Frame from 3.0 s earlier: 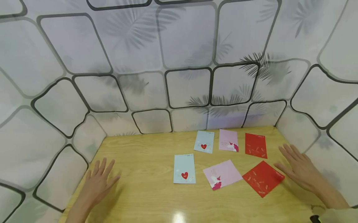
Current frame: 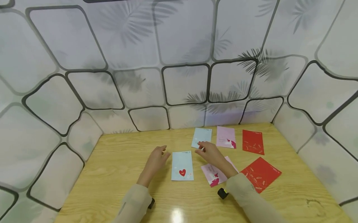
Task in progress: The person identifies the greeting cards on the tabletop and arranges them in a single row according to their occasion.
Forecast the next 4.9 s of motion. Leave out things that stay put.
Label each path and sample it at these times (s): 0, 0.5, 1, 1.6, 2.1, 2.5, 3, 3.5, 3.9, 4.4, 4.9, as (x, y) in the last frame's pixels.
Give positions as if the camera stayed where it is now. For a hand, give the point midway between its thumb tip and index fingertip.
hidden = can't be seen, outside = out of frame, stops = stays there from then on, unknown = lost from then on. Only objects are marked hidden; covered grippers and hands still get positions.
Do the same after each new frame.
light blue greeting card with red heart: (182, 165) (182, 165) (182, 165) (182, 165) (182, 165) (178, 165) (163, 163) (141, 164) (129, 166) (121, 172) (121, 180)
left hand: (168, 150) (171, 151) (174, 154) (174, 154) (174, 154) (170, 151) (156, 146) (136, 145) (124, 147) (119, 153) (119, 163)
right hand: (196, 147) (190, 152) (189, 155) (188, 155) (188, 154) (184, 152) (172, 149) (152, 150) (141, 152) (135, 158) (135, 167)

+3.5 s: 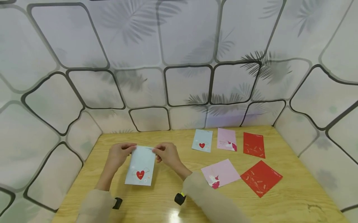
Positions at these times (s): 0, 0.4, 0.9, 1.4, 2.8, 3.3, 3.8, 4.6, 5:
light blue greeting card with red heart: (142, 165) (128, 168) (120, 174) (120, 181) stops
left hand: (136, 146) (124, 148) (118, 153) (118, 163) (113, 171) (112, 171) (108, 169) (132, 143) (147, 135)
right hand: (152, 151) (141, 153) (135, 159) (134, 168) (131, 170) (131, 168) (133, 164) (156, 150) (164, 141)

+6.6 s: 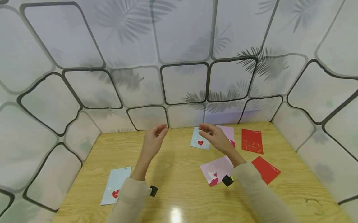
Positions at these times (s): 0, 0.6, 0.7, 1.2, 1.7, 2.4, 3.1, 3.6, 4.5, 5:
left hand: (167, 127) (173, 125) (173, 125) (176, 126) (179, 129) (188, 133) (192, 140) (192, 141) (192, 141) (191, 135)
right hand: (199, 129) (207, 128) (207, 128) (210, 128) (210, 128) (209, 128) (209, 133) (208, 134) (208, 128) (205, 125)

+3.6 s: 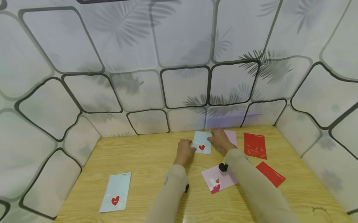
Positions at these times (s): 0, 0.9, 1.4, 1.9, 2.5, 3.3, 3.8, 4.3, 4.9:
light blue greeting card with red heart: (202, 142) (202, 142) (199, 141) (197, 142) (191, 144) (180, 153) (173, 160) (162, 166) (149, 173)
left hand: (194, 145) (193, 145) (192, 139) (188, 127) (183, 127) (173, 135) (166, 140) (156, 147) (142, 153)
right hand: (210, 138) (209, 132) (207, 129) (205, 127) (201, 130) (191, 138) (183, 143) (173, 150) (160, 155)

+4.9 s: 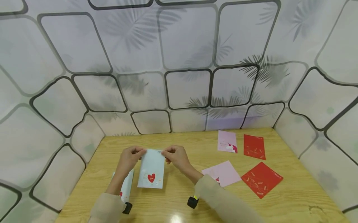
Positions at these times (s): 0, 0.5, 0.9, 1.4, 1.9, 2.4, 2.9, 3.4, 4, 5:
light blue greeting card with red heart: (152, 168) (148, 175) (146, 180) (145, 182) stops
left hand: (145, 151) (141, 159) (140, 164) (138, 168) (138, 169) (138, 169) (138, 169) (138, 169) (141, 161) (165, 154)
right hand: (162, 153) (158, 160) (156, 165) (155, 168) (155, 168) (155, 169) (155, 168) (155, 167) (168, 160) (197, 156)

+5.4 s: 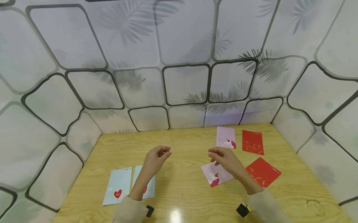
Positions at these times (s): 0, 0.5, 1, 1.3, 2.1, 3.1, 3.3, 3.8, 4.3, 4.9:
left hand: (171, 151) (186, 151) (196, 154) (198, 155) (207, 162) (209, 170) (209, 169) (209, 170) (209, 171) (207, 165)
right hand: (208, 153) (223, 152) (235, 157) (238, 160) (236, 167) (233, 172) (233, 172) (233, 171) (233, 169) (231, 163)

